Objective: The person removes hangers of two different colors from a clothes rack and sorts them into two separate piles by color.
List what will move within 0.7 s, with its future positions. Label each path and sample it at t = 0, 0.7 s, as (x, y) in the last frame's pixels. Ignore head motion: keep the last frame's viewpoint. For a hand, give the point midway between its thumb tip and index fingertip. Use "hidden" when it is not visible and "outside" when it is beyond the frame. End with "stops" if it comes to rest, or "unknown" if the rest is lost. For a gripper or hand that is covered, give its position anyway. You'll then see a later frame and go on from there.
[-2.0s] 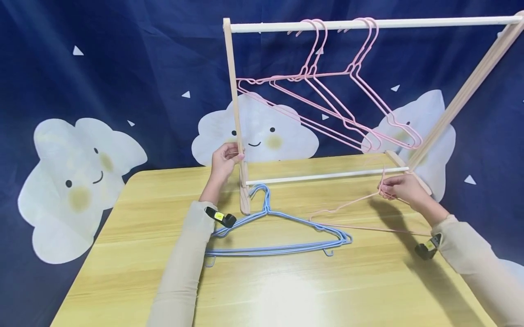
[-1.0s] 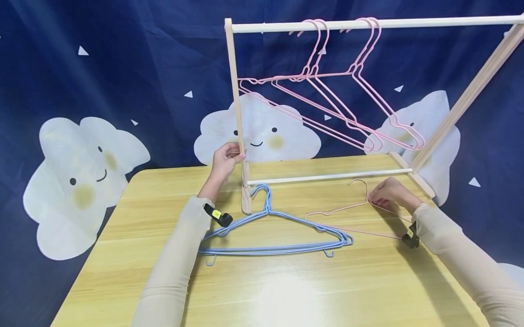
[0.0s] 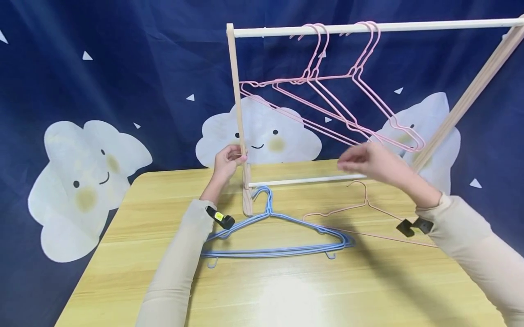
right hand: (339, 166) (327, 94)

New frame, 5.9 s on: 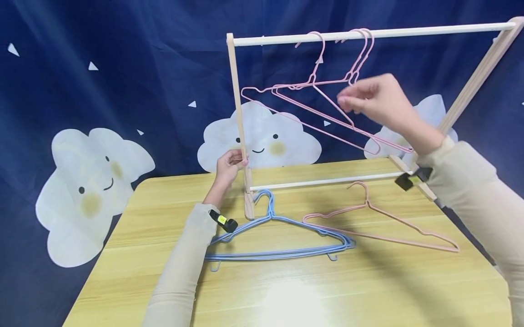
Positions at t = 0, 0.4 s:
right hand: (338, 103) (317, 83)

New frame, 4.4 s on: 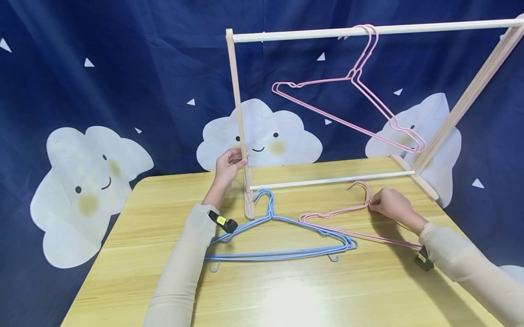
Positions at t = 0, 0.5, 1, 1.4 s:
right hand: (370, 208) (367, 200) (364, 125) (363, 79)

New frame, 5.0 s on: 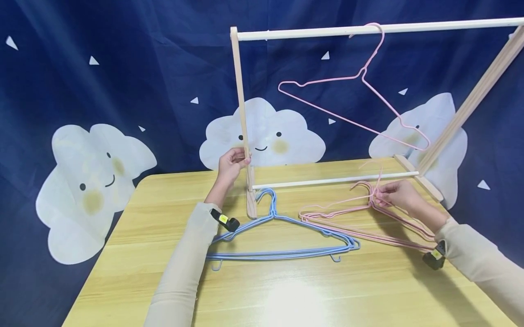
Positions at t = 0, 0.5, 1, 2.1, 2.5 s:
right hand: (376, 196) (372, 202) (373, 206) (368, 143) (375, 78)

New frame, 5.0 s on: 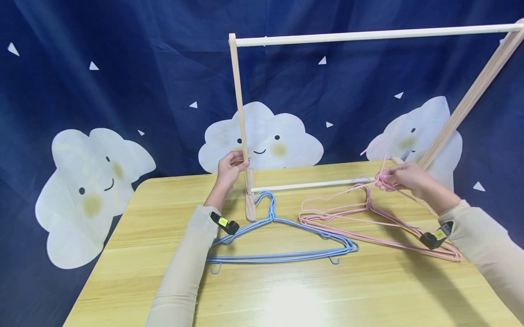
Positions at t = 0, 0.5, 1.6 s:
pink wire hanger: (379, 203) (375, 215) hidden
right hand: (377, 180) (375, 197) unknown

